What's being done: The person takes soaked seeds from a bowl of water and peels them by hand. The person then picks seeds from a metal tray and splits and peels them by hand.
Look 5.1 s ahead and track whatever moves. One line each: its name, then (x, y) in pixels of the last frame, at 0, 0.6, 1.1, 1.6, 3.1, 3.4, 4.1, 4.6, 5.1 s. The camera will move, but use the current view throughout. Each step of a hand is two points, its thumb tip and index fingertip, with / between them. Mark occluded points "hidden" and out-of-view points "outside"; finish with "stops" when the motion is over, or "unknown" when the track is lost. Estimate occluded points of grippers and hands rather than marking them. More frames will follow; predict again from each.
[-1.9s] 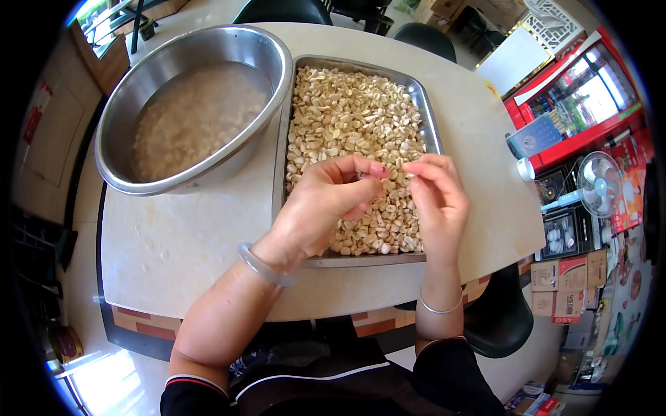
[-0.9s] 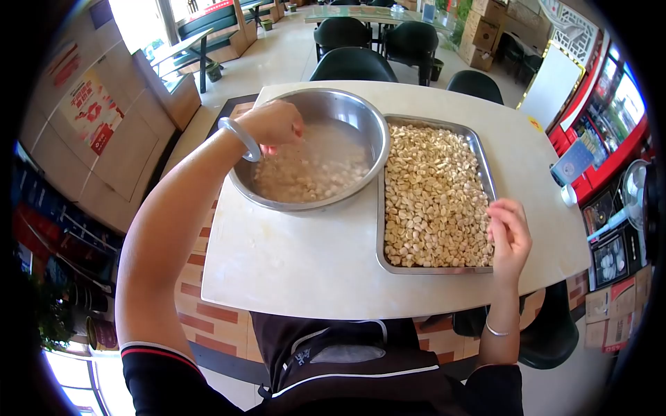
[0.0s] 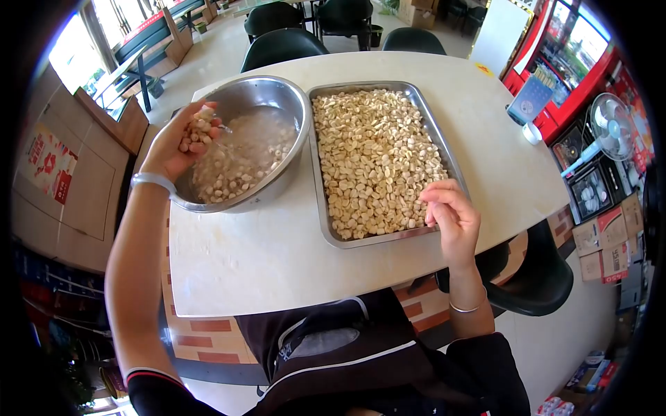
handful of soaked lotus seeds: (199, 129) (196, 128) (187, 144) (178, 120) (356, 178) (365, 192) (362, 183) stops
left hand: (208, 105)/(216, 106) (183, 112)/(196, 100) (176, 128)/(176, 115) (176, 89)/(182, 84) (353, 153)/(370, 152) (354, 163)/(371, 158) (373, 158)/(382, 166) stops
right hand: (431, 202)/(423, 199) (380, 165)/(385, 165) (261, 146)/(260, 146) (219, 94)/(216, 96) (384, 150)/(378, 140) (377, 167)/(373, 153) (384, 157)/(385, 147) (389, 159)/(386, 150) (386, 168)/(379, 150)

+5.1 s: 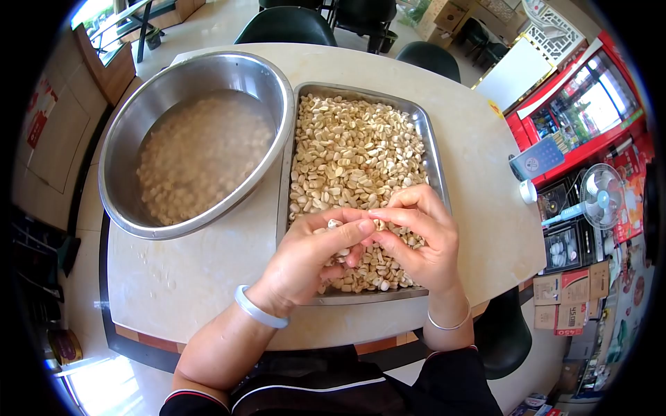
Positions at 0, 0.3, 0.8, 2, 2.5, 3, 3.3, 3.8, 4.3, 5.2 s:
handful of soaked lotus seeds: (339, 239) (335, 235) (327, 225) (333, 237) (332, 228) (327, 231) (331, 231) (331, 232) (329, 231) (327, 226)
small green lotus germ: hidden hidden hidden hidden hidden hidden hidden hidden (376, 226) (399, 207)
left hand: (366, 223)/(370, 228) (364, 226)/(366, 228) (352, 203)/(367, 205) (365, 220)/(370, 222) (362, 222)/(362, 220) (364, 223)/(367, 224) (365, 227)/(368, 227) (366, 229)/(365, 227) (365, 227)/(366, 225) (360, 221)/(362, 220)
right hand: (377, 230)/(375, 209) (376, 233)/(374, 214) (388, 210)/(389, 196) (373, 230)/(376, 206) (374, 232)/(371, 209) (376, 229)/(373, 206) (374, 231)/(372, 207) (372, 236)/(369, 215) (376, 233)/(372, 213) (400, 210)/(399, 201)

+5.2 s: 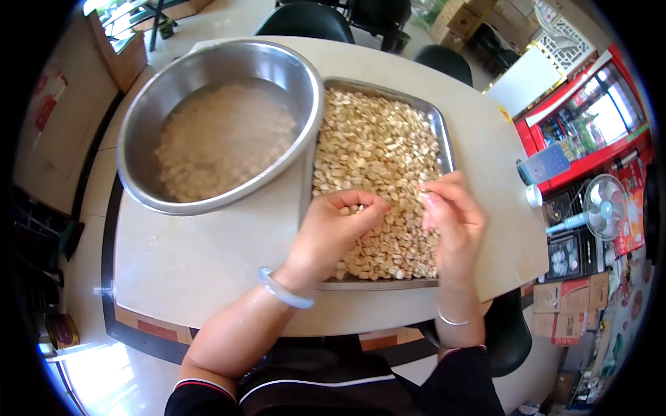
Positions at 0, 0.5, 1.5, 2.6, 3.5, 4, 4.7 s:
handful of soaked lotus seeds: (352, 211) (350, 212) (346, 215) (349, 222) (339, 215) (346, 219) (347, 213)
small green lotus germ: (424, 194) (226, 131) hidden hidden hidden hidden hidden
pale lotus seed: hidden hidden hidden (373, 180) (352, 165) hidden hidden
left hand: (384, 207)/(385, 208) (371, 201)/(373, 208) (333, 161)/(365, 184) (363, 181)/(372, 192) (342, 167)/(350, 185) (370, 186)/(374, 193) (340, 156)/(374, 178)
right hand: (424, 198)/(424, 188) (242, 125)/(246, 119) (363, 208)/(361, 191) (402, 188)/(399, 175) (332, 117)/(325, 93) (383, 194)/(379, 176) (389, 199)/(382, 181)

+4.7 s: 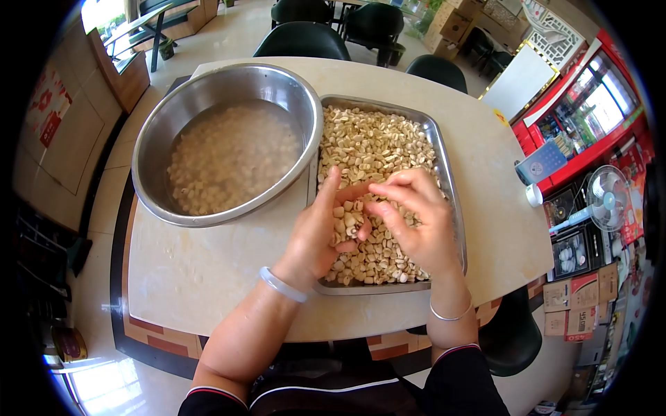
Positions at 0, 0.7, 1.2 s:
left hand: (340, 169)/(372, 188) (372, 200)/(378, 205) (375, 199)/(380, 202)
right hand: (386, 205)/(378, 189) (386, 209)/(389, 197) (392, 199)/(388, 190)

